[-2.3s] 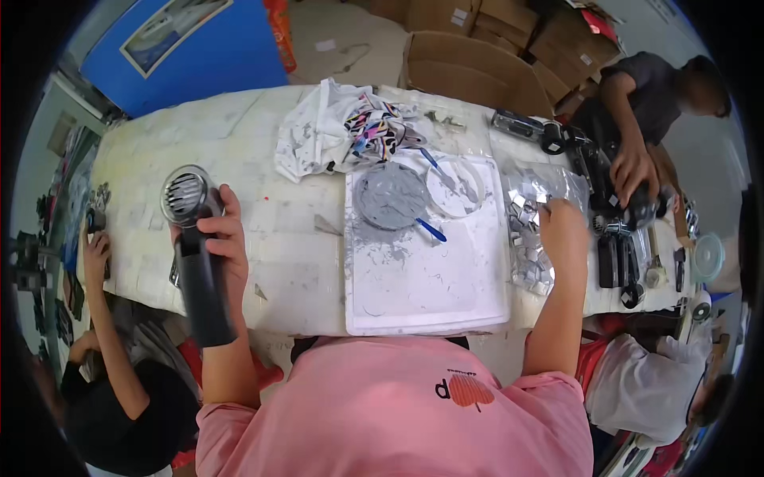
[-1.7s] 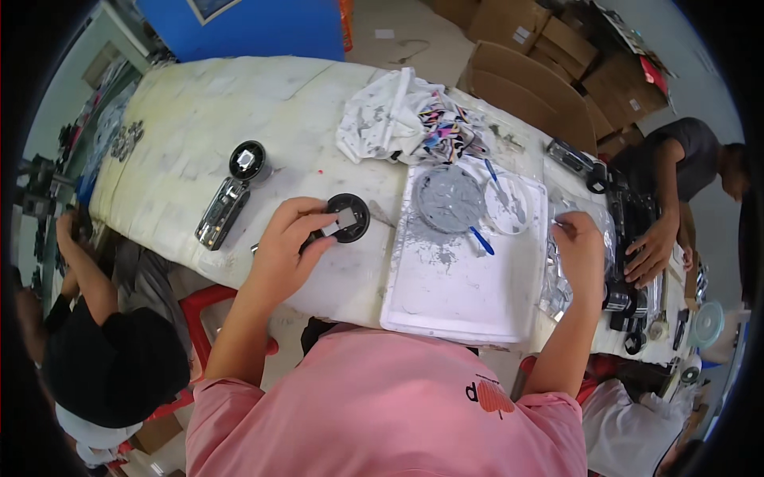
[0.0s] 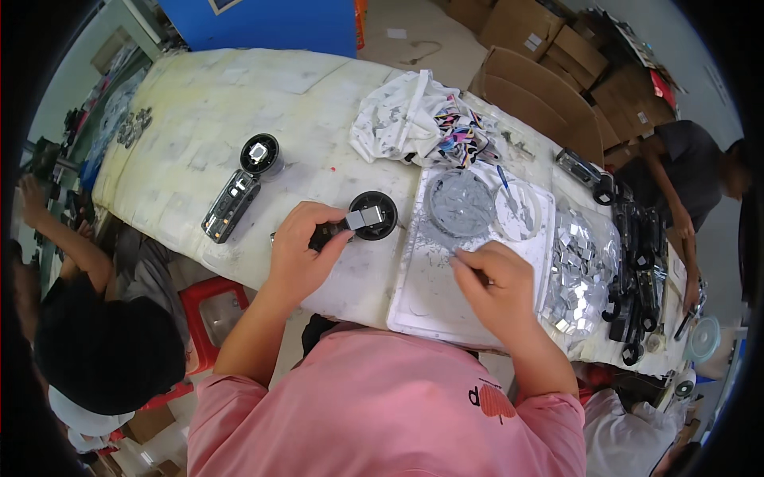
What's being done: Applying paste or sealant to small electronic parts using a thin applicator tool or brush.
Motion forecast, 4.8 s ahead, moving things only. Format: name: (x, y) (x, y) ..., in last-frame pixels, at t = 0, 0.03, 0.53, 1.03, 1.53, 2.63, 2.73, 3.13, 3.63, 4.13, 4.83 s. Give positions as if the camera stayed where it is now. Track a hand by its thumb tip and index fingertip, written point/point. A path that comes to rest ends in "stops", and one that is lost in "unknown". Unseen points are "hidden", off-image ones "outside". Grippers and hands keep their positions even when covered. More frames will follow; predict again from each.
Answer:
black handheld fan: (334, 228) (334, 228) (335, 225) (339, 226) (334, 231) (267, 207) stops
black handheld fan: (585, 174) (585, 174) (585, 174) (585, 174) (585, 174) (589, 160) (571, 197) (376, 238) (333, 247) (325, 251) (334, 245)
blue-handled applicator: (460, 254) (446, 254) (456, 240) (481, 257) (395, 239) (472, 238) stops
small square metal plate: (355, 221) (355, 220) (364, 213) (368, 214) (372, 215) (290, 171) stops
left hand: (345, 236)/(342, 218) (346, 236)/(341, 218) (355, 226)/(347, 208) (361, 239)/(373, 218) (345, 248)/(333, 216) (351, 238)/(365, 236) (392, 213)/(420, 214) (361, 226)/(373, 180) (354, 264)/(353, 235) (346, 258)/(339, 247) (352, 250)/(359, 231)
right hand: (459, 267)/(461, 261) (447, 265)/(450, 258) (456, 253)/(459, 249) (485, 268)/(486, 263) (412, 264)/(404, 254) (568, 166)/(599, 146) (547, 220)/(591, 188) (534, 270)/(537, 258) (563, 247)/(570, 241) (374, 248)/(368, 235) (480, 257)/(485, 246)

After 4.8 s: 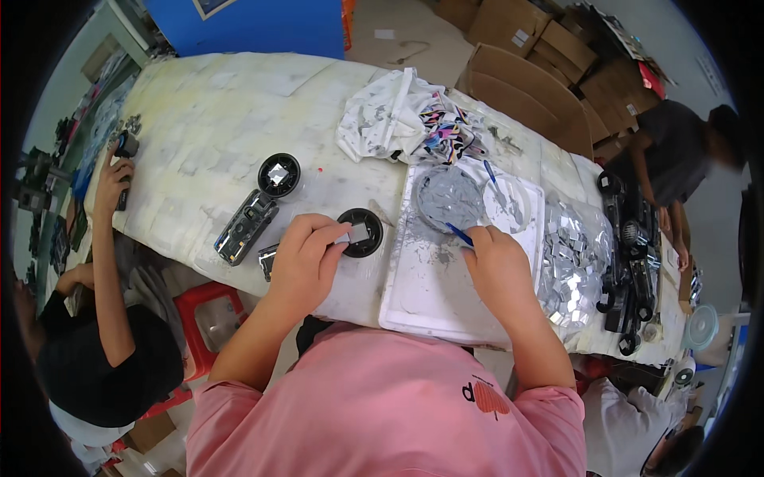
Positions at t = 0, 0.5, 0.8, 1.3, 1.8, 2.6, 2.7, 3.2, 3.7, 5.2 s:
black handheld fan: (257, 210) (257, 210) (257, 210) (257, 210) (257, 210) (260, 192) (245, 184) (228, 168) (120, 172) (120, 172)
black handheld fan: (322, 244) (323, 243) (323, 245) (322, 244) (325, 241) (285, 218) (263, 211) (244, 190) (133, 172) (133, 172)
black handheld fan with lit LEDs: hidden hidden hidden hidden hidden hidden hidden (611, 276) (451, 297) (319, 241)
blue-handled applicator: (461, 235) (473, 258) (407, 255) (457, 247) (442, 257) (459, 229) (464, 237) stops
small square metal plate: (277, 174) (277, 174) (277, 174) (277, 174) (277, 174) (275, 169) (260, 162) (246, 141) (253, 144) hidden
small square metal plate: (341, 237) (342, 236) (345, 235) (364, 227) (360, 227) (303, 198) (283, 191) (266, 164) (275, 168) hidden
left hand: (341, 250)/(347, 230) (337, 250)/(339, 234) (340, 251)/(328, 234) (356, 245)/(360, 228) (354, 259)/(351, 229) (285, 240)/(262, 209) (265, 228)/(234, 195) (248, 210)/(218, 184) (392, 219)/(438, 235) (335, 247)/(333, 233)
right hand: (469, 253)/(474, 241) (480, 271)/(480, 264) (425, 270)/(420, 257) (466, 263)/(466, 256) (458, 279)/(450, 262) (470, 255)/(470, 239) (487, 248)/(490, 226) (610, 262)/(619, 257) (473, 325)/(477, 305) (365, 241)/(361, 231)

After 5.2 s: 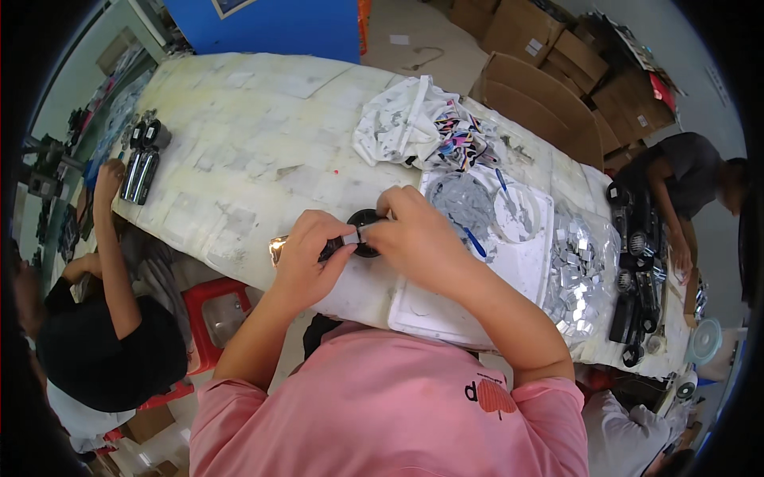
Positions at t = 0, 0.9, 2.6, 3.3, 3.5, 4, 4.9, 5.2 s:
black handheld fan with lit LEDs: (332, 242) (334, 241) (332, 241) (333, 241) (333, 243) (266, 197) (262, 205) (262, 205)
blue-handled applicator: (474, 242) (483, 260) (481, 270) (447, 253) (398, 248) (492, 243) (456, 124) (441, 125)
white rag with colorful pattern: (424, 126) (424, 126) (424, 126) (424, 126) (424, 126) (424, 126) (435, 112) (431, 112)
small square metal plate: (351, 237) (349, 236) hidden (369, 230) (370, 232) (285, 175) (290, 180) (290, 180)
left hand: (347, 248)/(346, 235) (343, 250)/(346, 238) (364, 239)/(369, 228) (360, 267)/(363, 224) (344, 265)/(336, 217) (279, 214)/(266, 185) (425, 130)/(421, 140) (425, 127)/(426, 139)
right hand: (377, 244)/(373, 233) (489, 272)/(491, 265) (482, 284)/(486, 281) (456, 263)/(455, 254) (417, 273)/(412, 262) (495, 260)/(497, 250) (458, 138)/(460, 127) (437, 146)/(442, 148)

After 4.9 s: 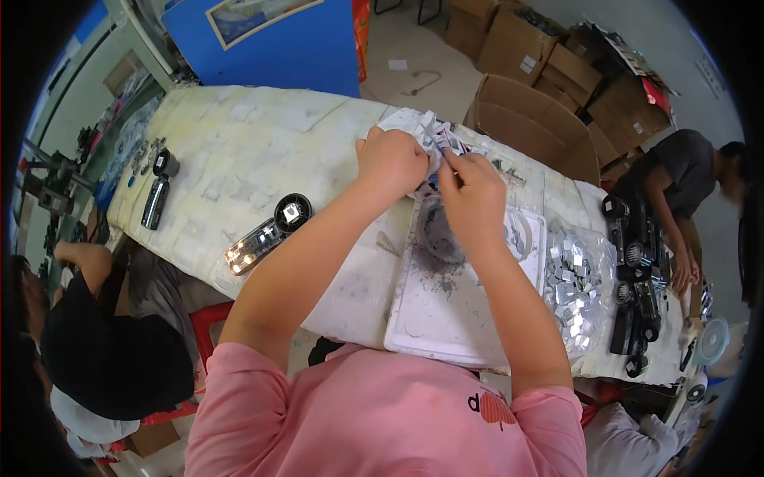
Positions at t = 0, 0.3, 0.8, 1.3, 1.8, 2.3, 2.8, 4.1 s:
blue-handled applicator: (444, 154) (430, 156) (429, 147) (429, 158) (501, 192) (490, 252) (476, 271) (479, 273)
white rag with colorful pattern: (427, 141) (424, 141) (427, 142) (427, 144) (430, 156) (425, 158) (409, 155) (409, 155)
left hand: (417, 160)/(414, 169) (418, 157)/(418, 169) (427, 145)/(426, 154) (421, 144)/(421, 149) (405, 137)/(409, 136) (402, 124)/(394, 121) (390, 211)/(390, 193) (387, 292)/(374, 308)
right hand: (447, 167)/(449, 156) (428, 175)/(432, 177) (431, 172)/(431, 164) (430, 184)/(430, 182) (501, 204)/(503, 195) (496, 269)/(498, 260) (482, 296)/(485, 280) (627, 253)/(641, 231)

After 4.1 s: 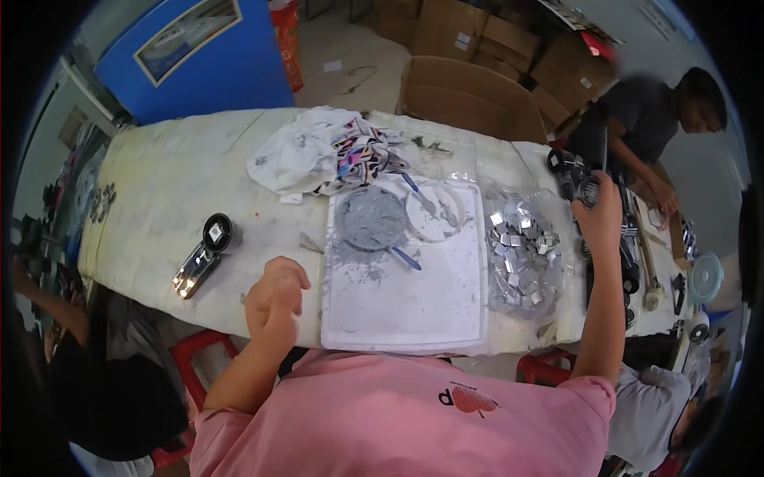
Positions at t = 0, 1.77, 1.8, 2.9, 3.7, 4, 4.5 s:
black handheld fan: (593, 179) (273, 296) stops
blue-handled applicator: (403, 256) (403, 256) (403, 256) (403, 256) (397, 255) (399, 255) (375, 267)
small square metal plate: hidden (289, 284) (288, 284) (300, 272) stops
left hand: (299, 292)/(293, 309) (306, 298)/(289, 275) (303, 297)/(288, 276) (289, 299)/(294, 273) stops
right hand: (581, 203)/(591, 176) (528, 232)/(537, 228) (528, 232)/(537, 227) (390, 246)/(385, 226) (408, 269)/(404, 264) (411, 270)/(410, 267) (385, 280)/(383, 282)

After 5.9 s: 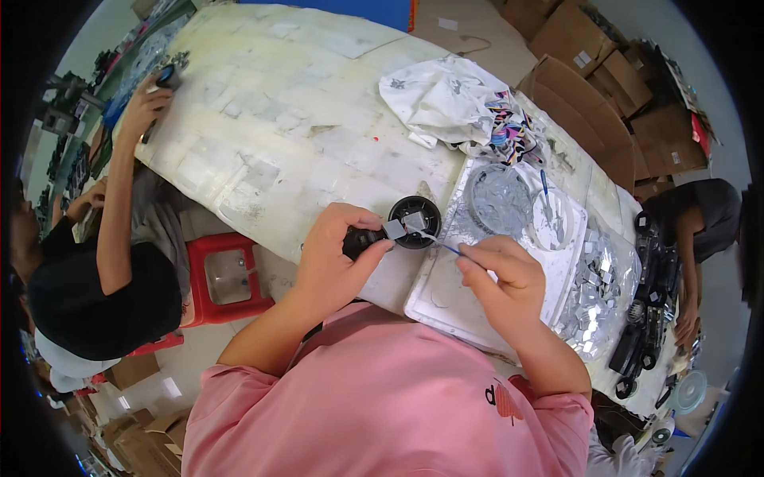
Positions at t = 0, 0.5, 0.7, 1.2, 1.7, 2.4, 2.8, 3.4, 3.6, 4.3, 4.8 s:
black handheld fan: (370, 236) (373, 235) (370, 235) (369, 237) (374, 238) (374, 234) (285, 154) (308, 167) stops
black handheld fan: hidden hidden hidden hidden hidden hidden (656, 252) (647, 242) (648, 243) (656, 237) (597, 235)
blue-handled applicator: (454, 250) (486, 247) (519, 246) (517, 252) (500, 252) (503, 246) (518, 248) stops
small square metal plate: (394, 229) (405, 224) (407, 224) (409, 224) (412, 224) (410, 218) (296, 130) (336, 135) stops
left hand: (380, 246)/(372, 223) (389, 236)/(388, 213) (408, 234)/(422, 219) (406, 243)/(421, 221) (391, 260)/(394, 214) (376, 254)/(377, 213) (280, 170)/(272, 136) (178, 156)/(274, 134) (207, 157)/(270, 153) (190, 176)/(211, 179) (400, 261)/(427, 218)
right hand: (462, 269)/(460, 252) (493, 266)/(496, 250) (518, 260)/(523, 248) (520, 262)/(523, 254) (508, 268)/(507, 254) (504, 268)/(503, 259) (567, 249)/(584, 223) (638, 241)/(660, 230) (639, 244)/(660, 233) (649, 243)/(673, 229) (581, 260)/(628, 221)

